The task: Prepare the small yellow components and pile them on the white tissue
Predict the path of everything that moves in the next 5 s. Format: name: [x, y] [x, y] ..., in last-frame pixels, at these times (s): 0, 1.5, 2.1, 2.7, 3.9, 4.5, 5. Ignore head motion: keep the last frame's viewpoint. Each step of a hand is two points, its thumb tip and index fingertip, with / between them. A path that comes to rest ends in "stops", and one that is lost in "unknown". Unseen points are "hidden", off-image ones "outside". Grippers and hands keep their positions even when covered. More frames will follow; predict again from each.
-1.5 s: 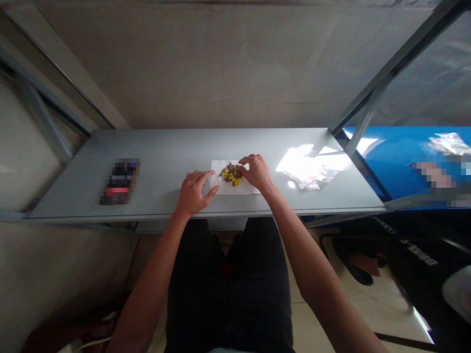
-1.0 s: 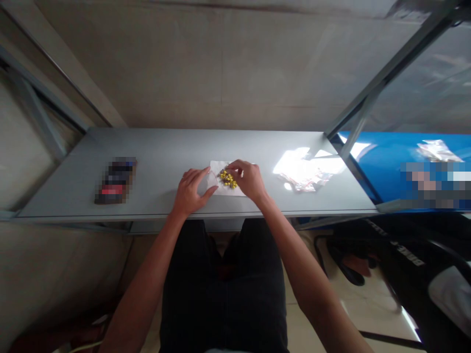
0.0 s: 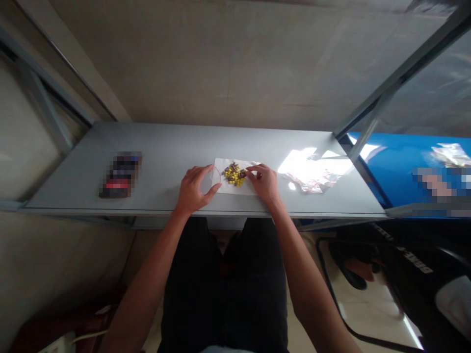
right hand: [248, 171]/[244, 171] [245, 182]/[244, 181] [247, 183]/[242, 184] [218, 177]/[215, 178] [245, 177]/[242, 178] [242, 172]/[237, 173] [248, 183]/[244, 183]

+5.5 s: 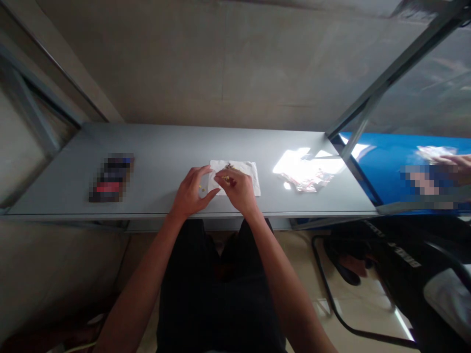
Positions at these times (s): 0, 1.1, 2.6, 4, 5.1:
small clear zip bag: [206, 183] [204, 183] [219, 181] [228, 193] [231, 197]
left hand: [219, 190]/[213, 168] [218, 188]/[207, 165] [223, 172]/[218, 174] [224, 188]/[220, 184] [225, 194]/[223, 196]
right hand: [221, 176]/[218, 179] [213, 177]/[211, 176] [229, 176]/[227, 181] [235, 189]/[233, 197] [238, 196]/[237, 204]

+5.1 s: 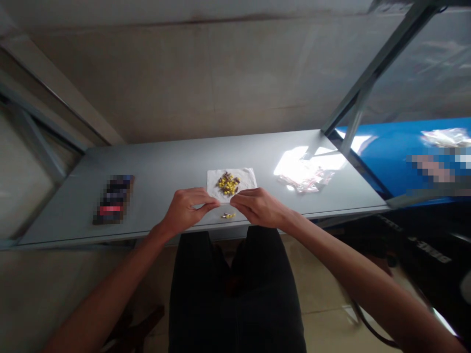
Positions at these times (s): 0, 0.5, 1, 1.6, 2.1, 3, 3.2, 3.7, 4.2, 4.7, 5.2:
small clear zip bag: [227, 209] [227, 207] [223, 206] [191, 178] hidden hidden [173, 171] stops
small clear zip bag: hidden hidden hidden hidden hidden hidden hidden [292, 185] [230, 192] [213, 198] [218, 204]
left hand: [221, 205]/[220, 207] [222, 199]/[219, 201] [218, 198]/[216, 198] [186, 167]/[184, 171] unknown
right hand: [235, 206]/[235, 214] [233, 199]/[231, 205] [229, 194]/[229, 201] [247, 175]/[248, 196] [299, 165]/[293, 181] [298, 177]/[296, 176] [294, 177]/[293, 175] [290, 178]/[285, 176] [242, 183]/[235, 181] [223, 195]/[224, 187] [223, 197]/[221, 196]

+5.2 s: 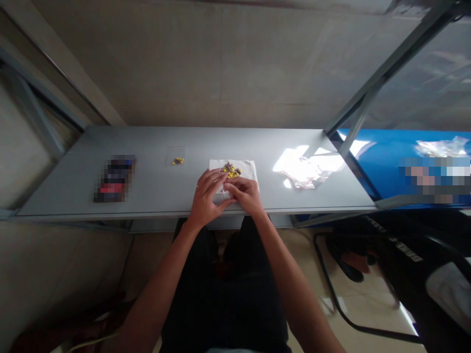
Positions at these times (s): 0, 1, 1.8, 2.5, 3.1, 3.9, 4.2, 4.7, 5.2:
small clear zip bag: [220, 190] [216, 184] [209, 184] [207, 182] stops
left hand: [237, 202]/[230, 173] [230, 194]/[224, 169] [227, 195]/[218, 169] [224, 192]/[210, 165] [223, 191]/[211, 166] [223, 191]/[210, 165] stops
right hand: [225, 184]/[223, 184] [249, 173]/[246, 172] [217, 182]/[215, 181] [241, 173]/[238, 169] [240, 173]/[237, 171] [239, 171]/[236, 171] [238, 169]/[236, 169] [219, 176]/[217, 179] [242, 173]/[238, 171]

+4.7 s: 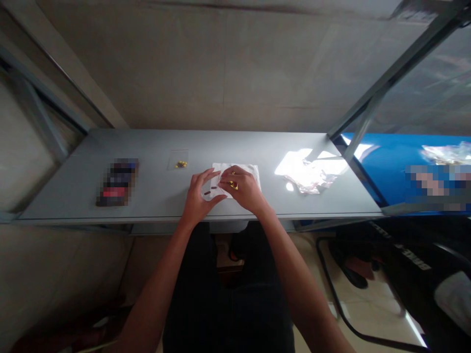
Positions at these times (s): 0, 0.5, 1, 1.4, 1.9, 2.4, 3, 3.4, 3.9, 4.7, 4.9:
right hand: [223, 182]/[221, 184] [246, 177]/[241, 176] [244, 178]/[241, 178] [229, 179]/[229, 179] [230, 177]/[227, 179] [239, 185]/[237, 183] [243, 183]/[239, 182] [224, 182]/[222, 181] [241, 175]/[238, 173] [249, 183]/[244, 184] [239, 184]/[235, 183]

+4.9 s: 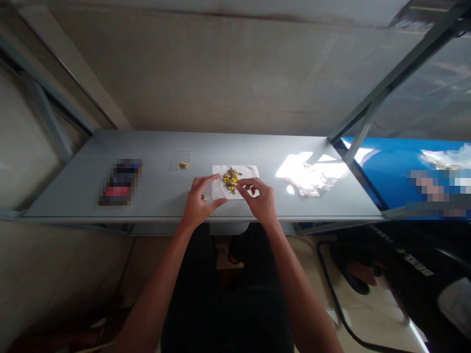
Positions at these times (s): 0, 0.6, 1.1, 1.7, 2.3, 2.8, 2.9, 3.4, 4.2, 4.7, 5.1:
small clear zip bag: [210, 191] [210, 189] [206, 189] [209, 191] [207, 189] [209, 191] [209, 190] [219, 193] [225, 198] [219, 200] [218, 200]
left hand: [228, 199]/[220, 176] [228, 200]/[216, 173] [223, 197]/[211, 173] [226, 198]/[218, 177] [225, 198]/[216, 176] [227, 198]/[217, 176] [226, 198]/[218, 176] [213, 188]/[212, 177] [218, 188]/[215, 192] [217, 185]/[214, 193] [214, 184]/[211, 193]
right hand: [239, 185]/[235, 184] [238, 180]/[232, 180] [252, 187]/[248, 188] [220, 187]/[218, 187] [236, 190]/[237, 189] [224, 186]/[223, 186] [219, 185]/[218, 187] [221, 185]/[219, 184] [218, 188]/[219, 193] [216, 188]/[215, 194] [222, 190]/[222, 196]

